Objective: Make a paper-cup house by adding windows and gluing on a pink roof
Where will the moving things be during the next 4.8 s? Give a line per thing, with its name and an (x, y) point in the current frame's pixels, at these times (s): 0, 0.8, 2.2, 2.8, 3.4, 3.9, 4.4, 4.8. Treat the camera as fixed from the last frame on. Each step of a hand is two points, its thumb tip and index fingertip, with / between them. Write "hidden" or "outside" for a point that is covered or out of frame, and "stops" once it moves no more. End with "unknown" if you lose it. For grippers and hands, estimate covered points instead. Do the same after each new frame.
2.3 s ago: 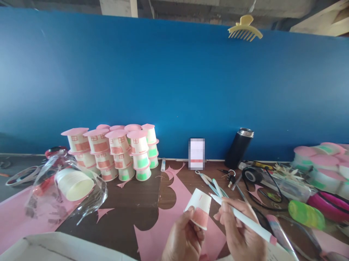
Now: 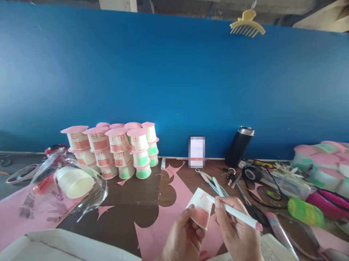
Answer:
right hand: (218, 204)/(216, 204) (217, 204)/(215, 204) (217, 204)/(215, 204) (218, 204)/(215, 205) (217, 205)/(215, 207) (216, 205)/(214, 208) (215, 208)/(214, 211) (215, 207)/(214, 212)

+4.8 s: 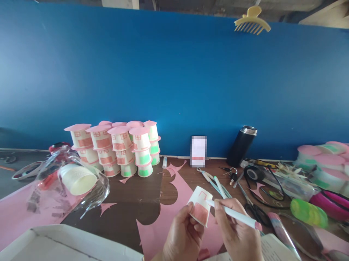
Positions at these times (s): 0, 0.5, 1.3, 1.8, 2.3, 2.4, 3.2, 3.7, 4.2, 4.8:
white marker with pink end: (234, 214) (234, 214) (236, 216) (236, 216) (233, 214) (231, 214) (233, 214) (232, 213) (232, 214) (241, 216)
right hand: (217, 206)/(216, 211) (217, 205)/(216, 212) (219, 207)/(216, 210) (218, 206)/(216, 206) (216, 206)/(214, 209) (215, 206)/(214, 208) (216, 206)/(215, 210) (215, 205)/(214, 209) (215, 205)/(214, 210) (222, 206)/(220, 204)

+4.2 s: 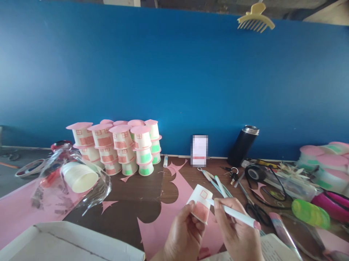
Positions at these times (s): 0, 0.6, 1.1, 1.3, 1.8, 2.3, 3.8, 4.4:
white marker with pink end: (233, 213) (243, 216) (241, 212) (240, 212) (240, 211) (238, 211) stops
right hand: (216, 204)/(215, 209) (223, 205)/(221, 203) (222, 202)/(220, 201) (222, 202)/(220, 202) (221, 202)/(220, 203) (221, 202)/(219, 203) (219, 202)/(218, 205) (219, 203)/(217, 207)

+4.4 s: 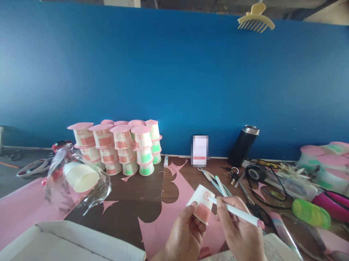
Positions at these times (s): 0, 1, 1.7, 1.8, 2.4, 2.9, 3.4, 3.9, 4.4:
white marker with pink end: (237, 212) (235, 212) (244, 215) (242, 213) (239, 213) stops

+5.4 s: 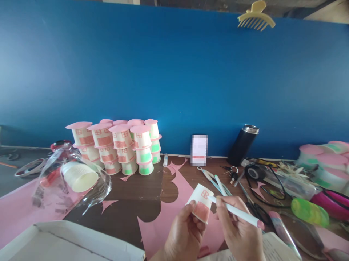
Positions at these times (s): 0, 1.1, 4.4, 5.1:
paper cup with pink door drawing: (201, 202) (199, 201) (199, 190) (200, 191)
left hand: (193, 201)/(195, 205) (192, 200)/(192, 203) (202, 201)/(196, 204) (202, 202)/(201, 206)

